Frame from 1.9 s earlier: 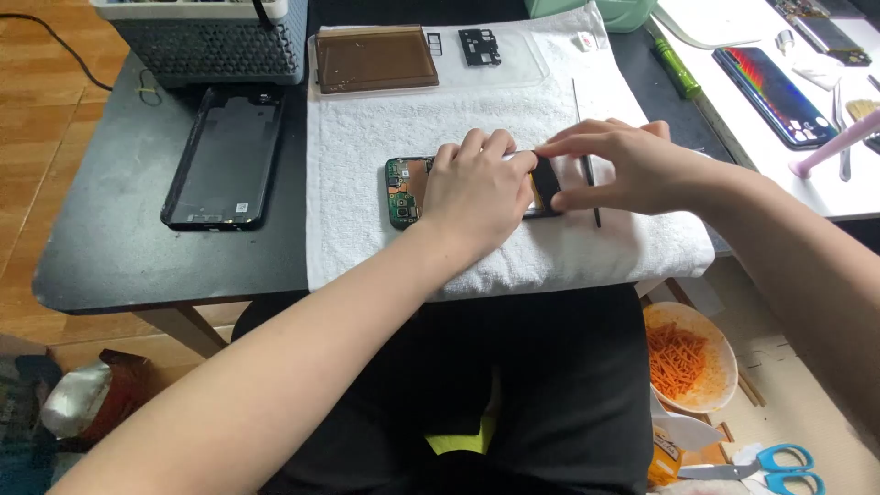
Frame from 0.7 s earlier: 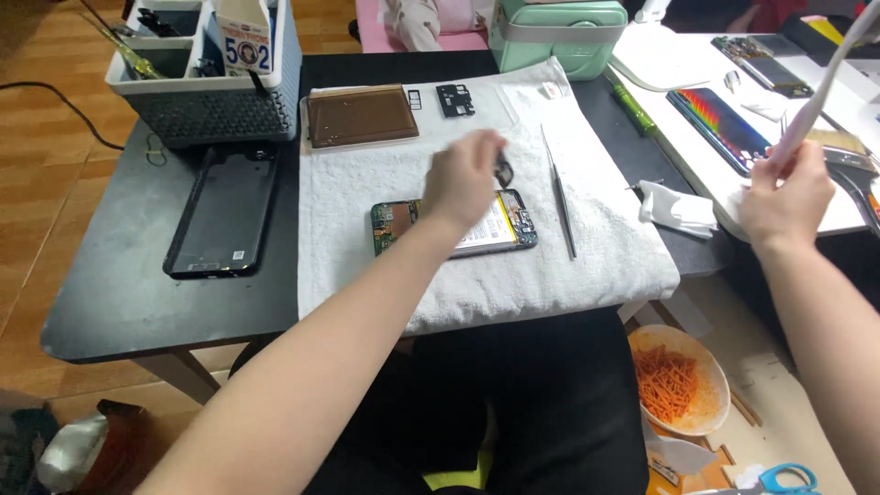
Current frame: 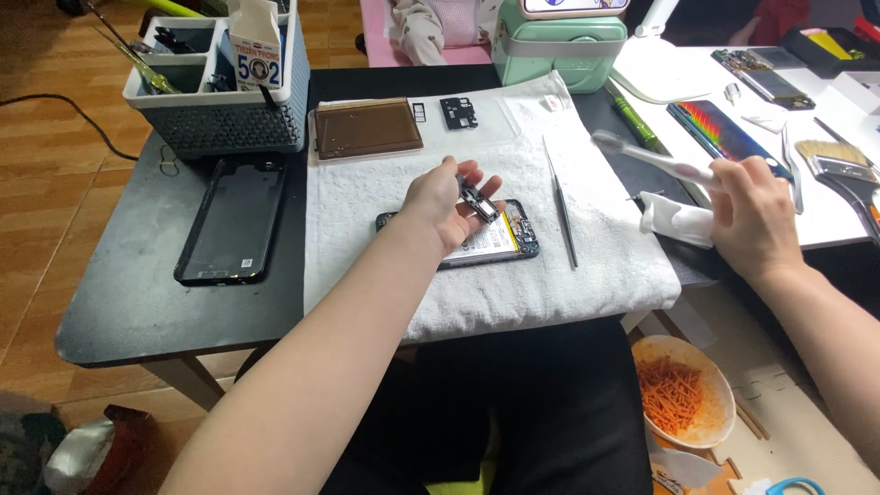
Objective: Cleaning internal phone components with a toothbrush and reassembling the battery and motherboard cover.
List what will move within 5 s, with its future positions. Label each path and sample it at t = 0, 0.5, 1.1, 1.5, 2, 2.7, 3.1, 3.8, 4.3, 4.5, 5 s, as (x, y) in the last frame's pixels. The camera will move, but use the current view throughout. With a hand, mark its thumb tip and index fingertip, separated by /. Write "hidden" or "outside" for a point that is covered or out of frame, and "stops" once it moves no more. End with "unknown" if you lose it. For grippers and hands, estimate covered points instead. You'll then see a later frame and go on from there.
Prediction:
pink and white toothbrush: (674, 166) (568, 176) (532, 189) (530, 181) (539, 167) (482, 197) (493, 207) (507, 211) (539, 216) (550, 217) (762, 183)
narrow black speaker module: (476, 199) (474, 197) (462, 209) (503, 255) (467, 224) (424, 187) (434, 190) (434, 208) (428, 198) (439, 190) (441, 189)
left hand: (452, 162)/(472, 166) (447, 167)/(479, 169) (417, 166)/(453, 161) (410, 149)/(421, 150) (507, 316)/(529, 291) (365, 161)/(406, 157) (356, 179)/(409, 133) (344, 200)/(391, 155) (352, 194)/(396, 150) (362, 185)/(407, 139) (370, 154)/(419, 136)
right hand: (717, 191)/(713, 177) (612, 171)/(596, 171) (579, 190)/(581, 196) (570, 194)/(570, 197) (587, 190)/(587, 196) (523, 209)/(510, 186) (535, 210)/(521, 197) (554, 222)/(544, 207) (582, 223)/(577, 210) (587, 229)/(582, 216) (776, 196)/(770, 177)

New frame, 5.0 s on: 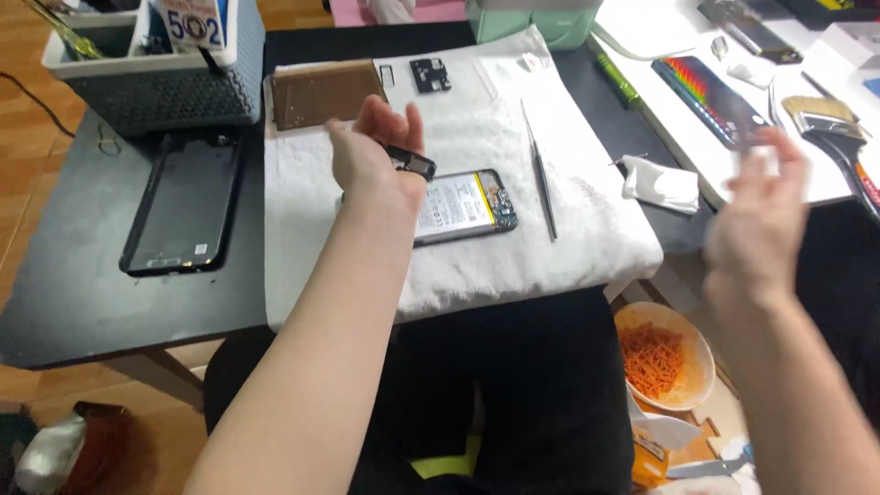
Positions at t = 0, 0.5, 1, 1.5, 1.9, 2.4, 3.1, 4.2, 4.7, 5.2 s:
pink and white toothbrush: (749, 144) (859, 100) (798, 142) stops
narrow black speaker module: (410, 162) (443, 171) (459, 172) (456, 194) (515, 169) (497, 200) stops
left hand: (326, 125)/(378, 104) (394, 94)/(431, 101) (394, 98)/(453, 103) (397, 84)/(455, 90) (496, 80)/(505, 83) (468, 192)/(472, 173) (470, 194)/(472, 182) (494, 215)/(481, 181) (495, 218)/(479, 183) (500, 220)/(480, 179)
right hand: (762, 158)/(756, 137) (819, 107)/(818, 111) (819, 138)/(856, 112) (460, 180)/(453, 166) (521, 185)/(508, 159) (503, 202)/(500, 180) (495, 196)/(499, 173) (505, 208)/(498, 186) (505, 221)/(500, 181) (508, 228)/(498, 180)

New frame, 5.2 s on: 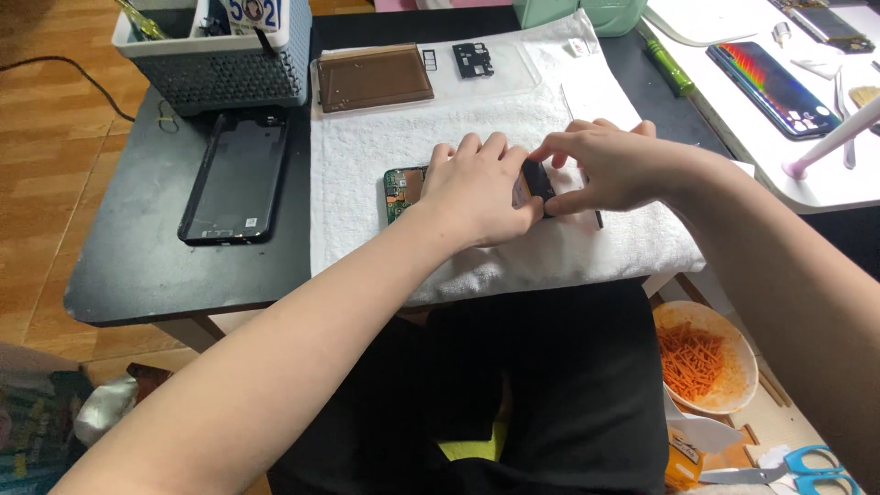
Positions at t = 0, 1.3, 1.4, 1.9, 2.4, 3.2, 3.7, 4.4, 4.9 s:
pink and white toothbrush: (853, 125) outside outside outside (873, 82) (826, 99) outside (330, 140) (257, 172)
black motherboard cover: (473, 59) (473, 59) (473, 59) (473, 59) (443, 61) (455, 53) (465, 47) (374, 121) (372, 116)
left hand: (543, 200)/(522, 160) (567, 173)/(533, 148) (555, 150)/(531, 149) (497, 93)/(495, 79) (481, 76)/(502, 79) (469, 47)/(491, 49) (465, 36)/(448, 18) (329, 109)/(361, 96) (337, 124)/(361, 112)
right hand: (550, 210)/(541, 162) (800, 169)/(861, 168) (796, 169)/(870, 170) (793, 159)/(810, 163) (796, 162)/(802, 150) (789, 162)/(806, 165) (810, 144)/(843, 105) (457, 179)/(441, 142) (446, 210)/(417, 175)

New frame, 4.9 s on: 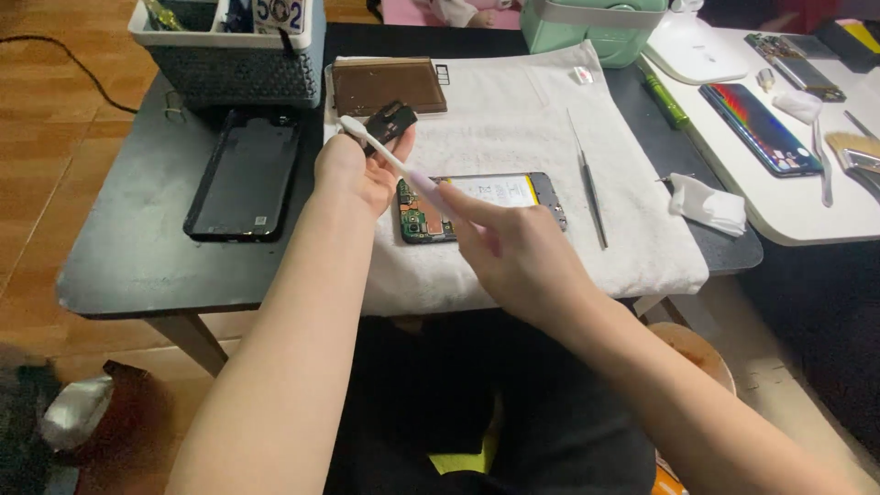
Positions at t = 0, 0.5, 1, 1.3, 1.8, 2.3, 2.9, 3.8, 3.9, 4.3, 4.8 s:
pink and white toothbrush: (417, 180) (450, 178) (420, 176) (413, 177) (456, 163) (438, 189) (462, 173) (454, 181) (465, 158) (421, 185) (425, 187)
black motherboard cover: (385, 127) (385, 128) (390, 128) (386, 130) (385, 132) (387, 128) (393, 133) (403, 134) (396, 133) stops
left hand: (349, 131)/(375, 121) (343, 131)/(363, 132) (363, 135)/(371, 121) (360, 149)/(367, 125) (345, 134)/(359, 136) (345, 131)/(366, 131) (352, 131)/(370, 134) (368, 139)/(367, 126) (358, 134)/(364, 129) (372, 153)/(373, 129) (365, 152)/(378, 123)
right hand: (467, 224)/(440, 187) (493, 216)/(468, 179) (460, 226)/(425, 172) (455, 226)/(422, 179) (491, 204)/(461, 151) (486, 231)/(453, 195) (504, 218)/(474, 175) (500, 222)/(482, 192) (502, 205)/(478, 156) (467, 237)/(437, 194) (468, 236)/(441, 201)

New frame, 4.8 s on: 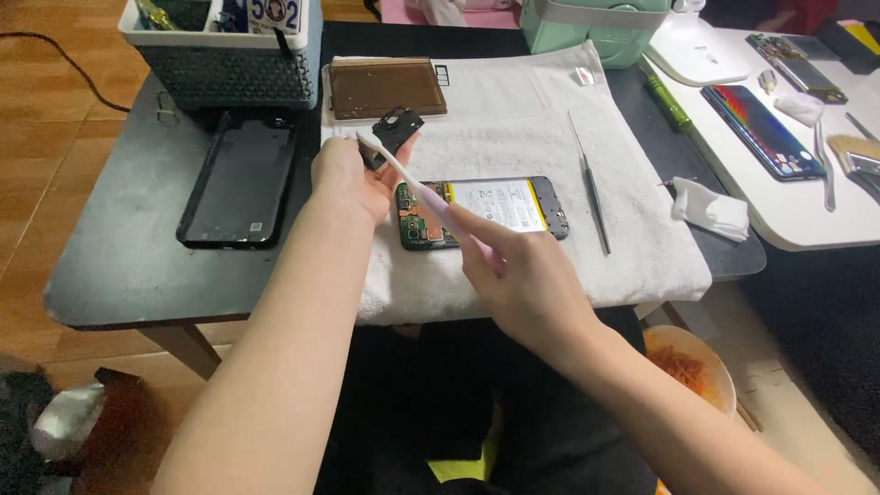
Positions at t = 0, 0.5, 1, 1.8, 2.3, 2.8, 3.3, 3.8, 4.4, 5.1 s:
pink and white toothbrush: (425, 194) (486, 156) (408, 201) (393, 179) (403, 192) (416, 208) (394, 207) (363, 215) (375, 231) (403, 214)
black motherboard cover: (390, 136) (371, 127) (323, 141) (332, 155) (334, 157) (335, 161) (322, 157) (335, 158) (333, 153) (335, 164)
left hand: (362, 155)/(375, 125) (360, 155)/(365, 137) (253, 109)/(372, 133) (294, 113)/(363, 125) (294, 119)/(366, 130) (291, 128)/(366, 128) (266, 122)/(363, 111) (256, 119)/(374, 109) (238, 120)/(375, 100) (304, 116)/(361, 118)
right hand: (470, 244)/(441, 208) (535, 217)/(518, 180) (453, 246)/(429, 213) (443, 228)/(418, 185) (446, 230)/(421, 191) (456, 250)/(442, 222) (437, 262)/(418, 213) (413, 286)/(383, 221) (418, 314)/(404, 252) (438, 272)/(407, 208)

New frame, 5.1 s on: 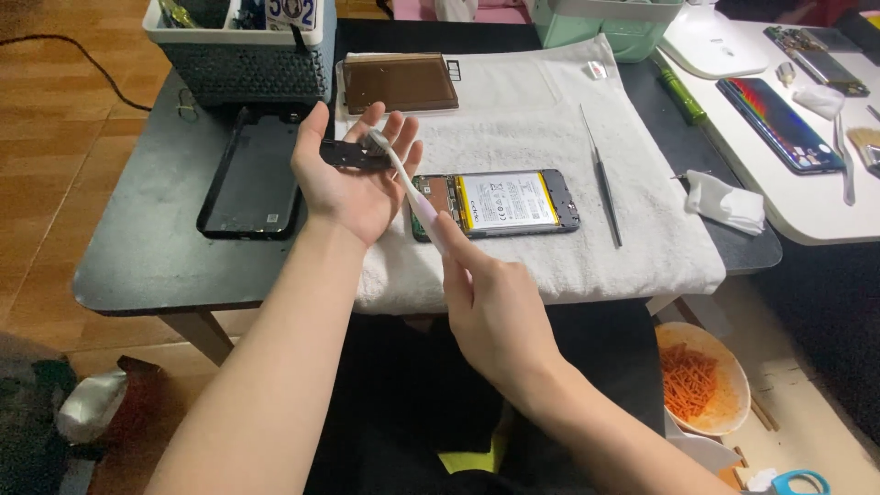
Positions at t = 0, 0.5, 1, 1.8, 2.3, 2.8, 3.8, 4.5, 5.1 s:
pink and white toothbrush: (419, 203) (394, 219) (428, 213) (376, 203) (423, 208) (395, 216) (419, 202) outside outside
left hand: (324, 108)/(379, 110) (307, 111)/(361, 110) (299, 104)/(366, 107) (291, 103)/(370, 114) (280, 112)/(378, 117) (280, 113)/(367, 117) (291, 109)/(373, 117) (310, 96)/(373, 113) (320, 97)/(380, 104)
right hand: (452, 261)/(422, 198) (437, 290)/(416, 233) (463, 266)/(441, 217) (416, 263)/(389, 208) (459, 256)/(442, 218) (441, 279)/(420, 229) (451, 243)/(436, 210) outside (846, 189)/outside

